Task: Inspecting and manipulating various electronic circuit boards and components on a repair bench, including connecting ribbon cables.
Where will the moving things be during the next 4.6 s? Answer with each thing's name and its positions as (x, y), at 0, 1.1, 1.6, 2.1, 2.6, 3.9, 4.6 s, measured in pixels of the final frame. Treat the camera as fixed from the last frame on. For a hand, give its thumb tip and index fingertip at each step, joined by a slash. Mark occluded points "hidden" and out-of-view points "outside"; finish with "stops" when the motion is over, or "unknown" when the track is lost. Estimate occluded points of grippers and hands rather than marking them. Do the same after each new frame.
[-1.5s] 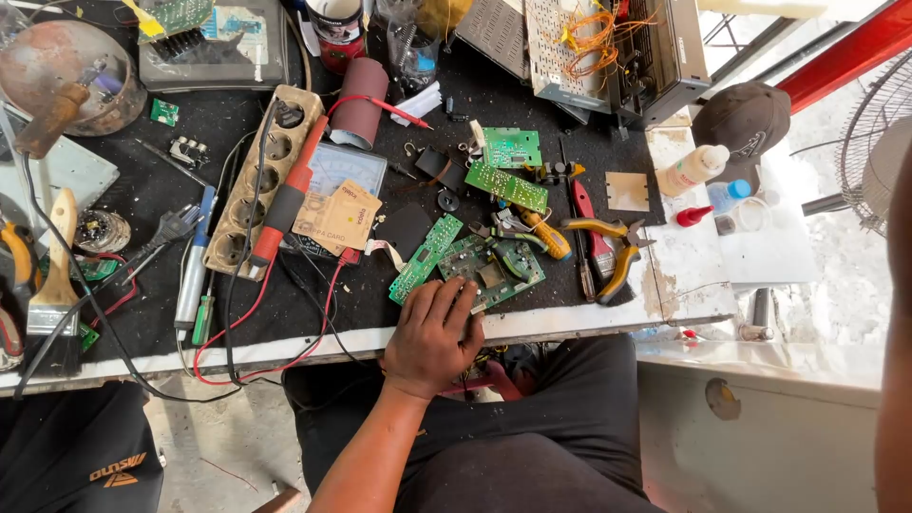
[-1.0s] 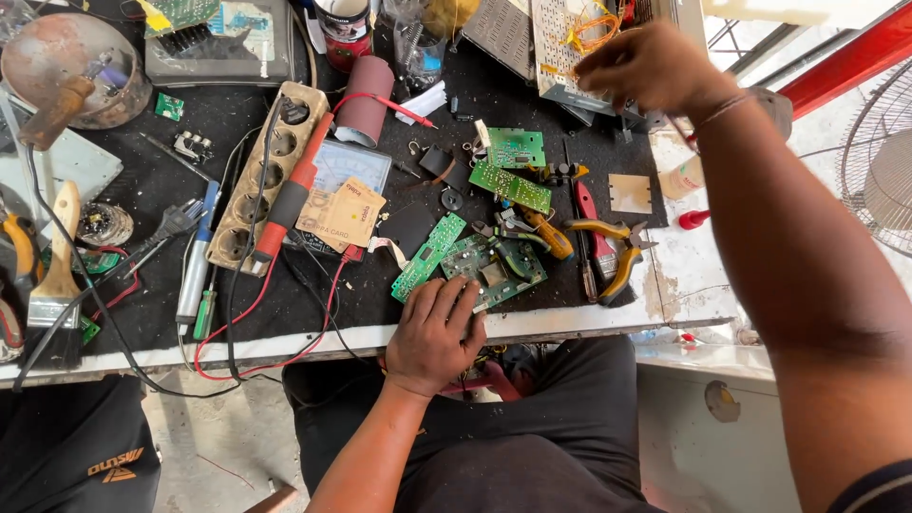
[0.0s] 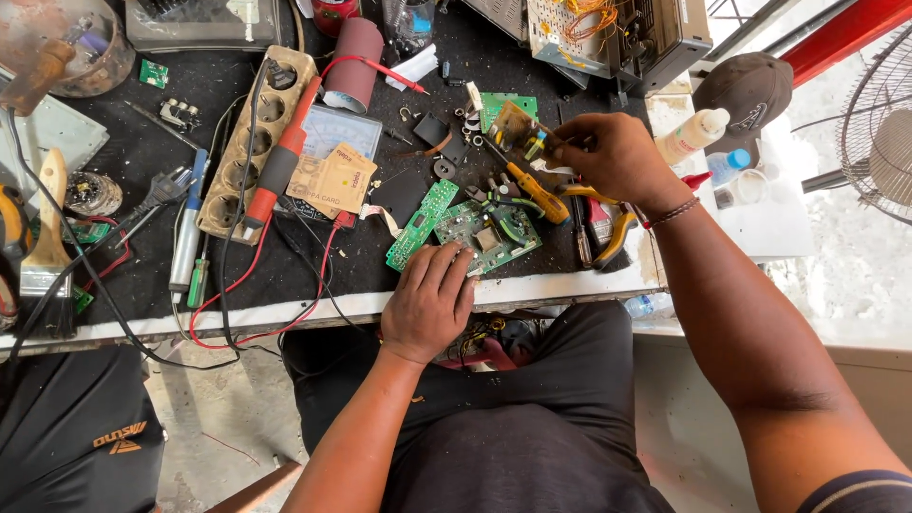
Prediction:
green and black handled cutters: (507, 212) (576, 218) (579, 231) stops
right hand: (554, 156)/(548, 140) (578, 212)/(586, 196) (515, 181)/(521, 175) (514, 167)/(521, 165) (523, 193)/(524, 189) outside (622, 5)/(637, 6)

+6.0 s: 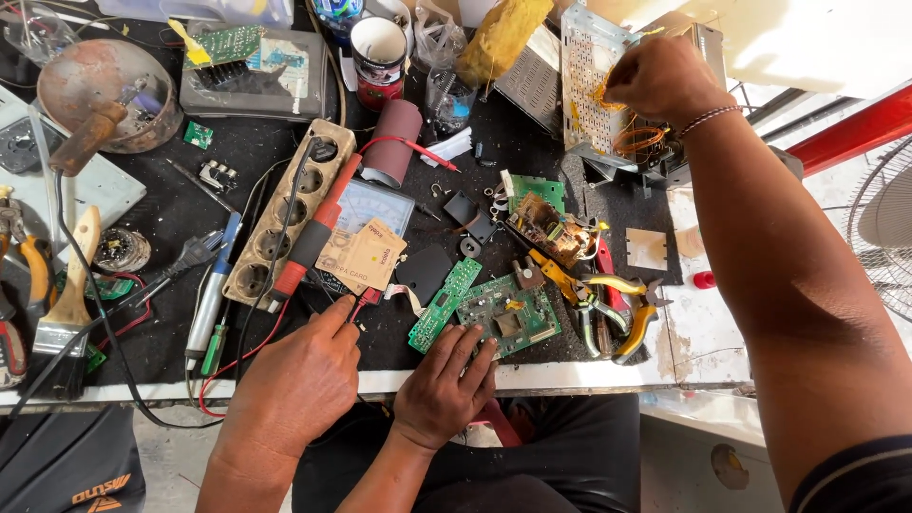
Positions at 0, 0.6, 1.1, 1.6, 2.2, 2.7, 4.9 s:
purple handled screwdriver: hidden hidden (711, 142) (688, 178) (651, 235) hidden hidden
short thin orange wire: hidden hidden hidden (499, 141) (512, 151) (502, 182) hidden
left hand: (497, 366)/(495, 342) (496, 370)/(494, 342) (496, 369)/(493, 342) (495, 367)/(492, 343) (419, 343)/(431, 321) (396, 343)/(439, 389) (401, 334)/(424, 309)
right hand: (607, 94)/(613, 91) (594, 117)/(620, 114) (641, 69)/(640, 79) (553, 134)/(560, 148) (592, 136)/(588, 147) (416, 439)/(417, 440) unknown

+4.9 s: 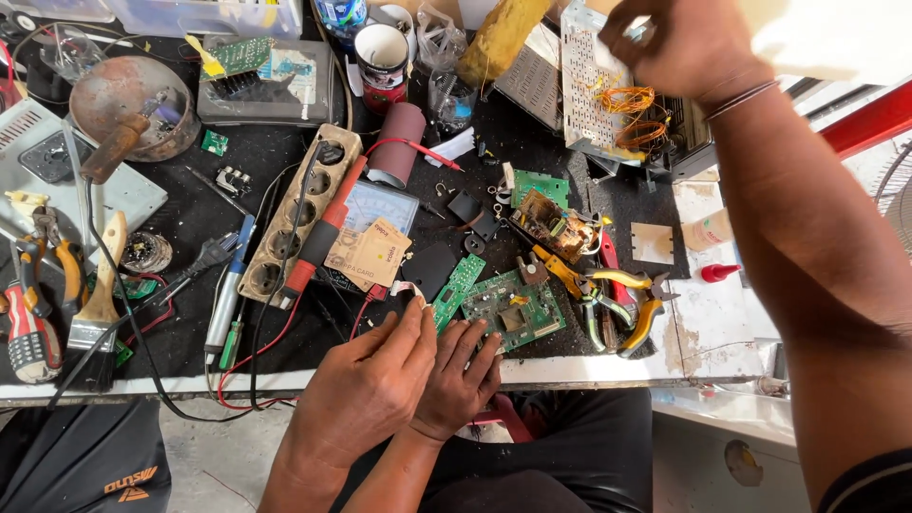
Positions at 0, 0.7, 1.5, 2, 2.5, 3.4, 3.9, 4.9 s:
purple handled screwdriver: hidden hidden hidden hidden hidden (514, 413) (567, 439) (602, 454)
short thin orange wire: hidden hidden hidden hidden hidden (423, 352) (485, 363) (492, 369)
left hand: (401, 326)/(423, 301) (499, 360)/(495, 337) (497, 361)/(494, 336) (498, 361)/(494, 335) (497, 360)/(493, 337) (492, 361)/(487, 338) (482, 370)/(484, 338) (462, 319)/(467, 328)

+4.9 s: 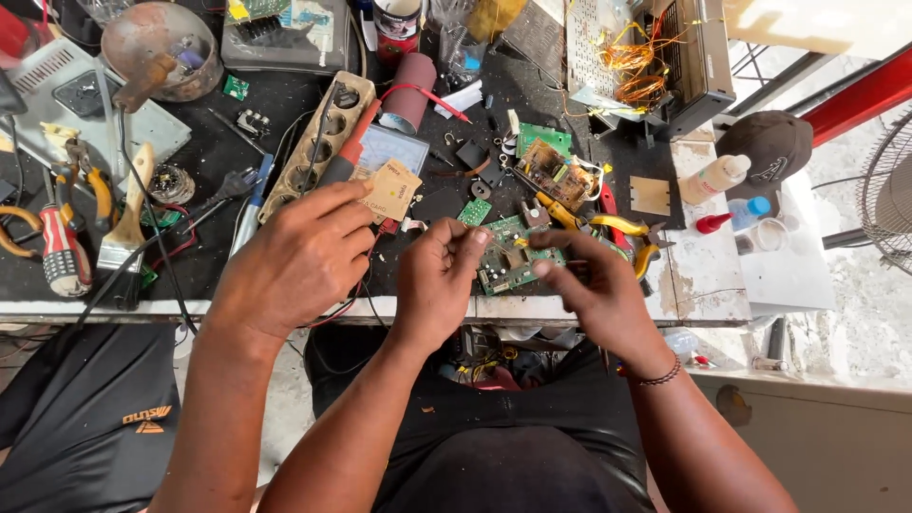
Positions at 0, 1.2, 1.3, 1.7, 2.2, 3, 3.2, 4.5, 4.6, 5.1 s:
purple handled screwdriver: (606, 356) (561, 380) (571, 374) (674, 288) hidden hidden hidden hidden hidden (615, 319)
short thin orange wire: (510, 251) (493, 282) (509, 286) hidden hidden hidden hidden hidden hidden hidden
metal module with ribbon cable: hidden hidden hidden hidden hidden hidden hidden (495, 312) (488, 318) (497, 331)
left hand: (478, 233)/(482, 247) (463, 237)/(468, 238) (411, 217)/(418, 224) (445, 261)/(443, 247) (452, 266)/(449, 251) (452, 262)/(449, 257) (452, 264)/(449, 254) (507, 293)/(504, 275) (498, 291)/(500, 276) (508, 302)/(506, 303)
right hand: (535, 266)/(535, 245) (518, 291)/(516, 300) (531, 287)/(528, 297) (608, 196)/(610, 193) (632, 76)/(638, 77) (615, 120)/(626, 119) (556, 157)/(565, 143) (528, 242)/(524, 229) (517, 270)/(511, 260) (529, 258)/(526, 224)

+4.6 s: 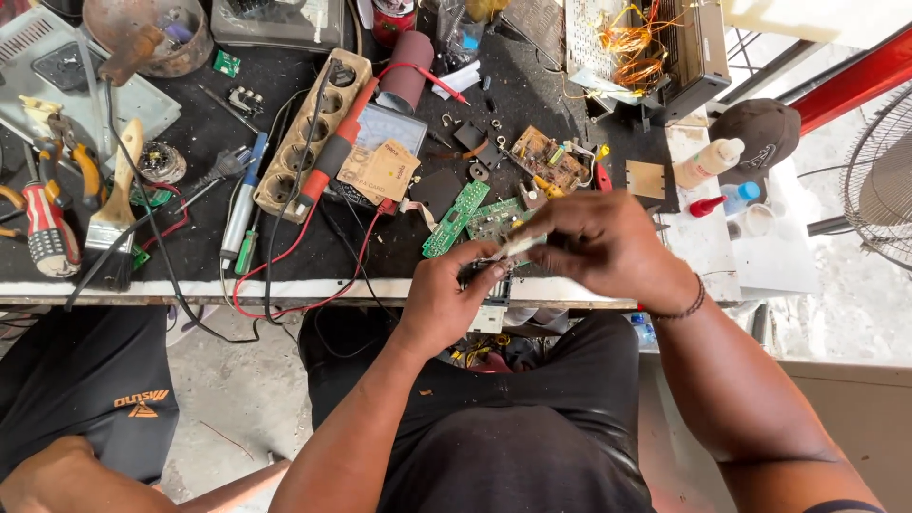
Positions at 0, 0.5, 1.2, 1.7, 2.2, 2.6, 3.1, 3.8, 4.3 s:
purple handled screwdriver: hidden (616, 292) (605, 325) (598, 348) (603, 372) (632, 278) (582, 231) (520, 172) (520, 172)
metal module with ribbon cable: (493, 292) (502, 307) (514, 337) (471, 313) (435, 238) (446, 231) (428, 239) (417, 228) (420, 231)
left hand: (502, 266)/(503, 251) (511, 277)/(509, 279) (528, 296)/(530, 294) (480, 290)/(478, 292) (423, 241)/(422, 209) (433, 226)/(425, 198) (433, 237)/(421, 208) stops
right hand: (525, 242)/(519, 232) (534, 232)/(531, 199) (531, 294)/(542, 251) (569, 257)/(568, 237) (614, 329)/(581, 320) (626, 291)/(622, 256) (533, 202)/(568, 227) (480, 343)/(487, 358) (480, 326)/(490, 341)

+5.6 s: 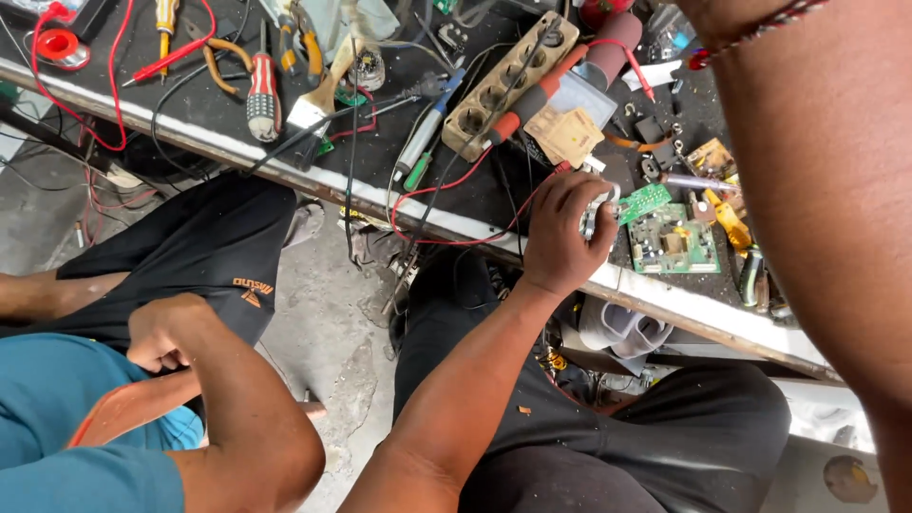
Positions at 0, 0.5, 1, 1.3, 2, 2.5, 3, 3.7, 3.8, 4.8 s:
green and black handled cutters: (755, 271) (755, 271) (755, 271) (755, 271) (755, 271) (755, 271) (769, 263) (813, 255) (794, 267) (855, 256)
small tan board with grey wires: hidden hidden (596, 193) (613, 214) (626, 245) (625, 252) (624, 258) (661, 266) (664, 268) (673, 290)
left hand: (606, 207)/(611, 189) (573, 176)/(507, 127) (620, 201)/(625, 172) (623, 225)/(638, 195) (637, 254)/(644, 210) (631, 265)/(653, 204) (627, 244)/(635, 211) (667, 240)/(681, 184) (670, 242)/(684, 185) (658, 261)/(693, 237)

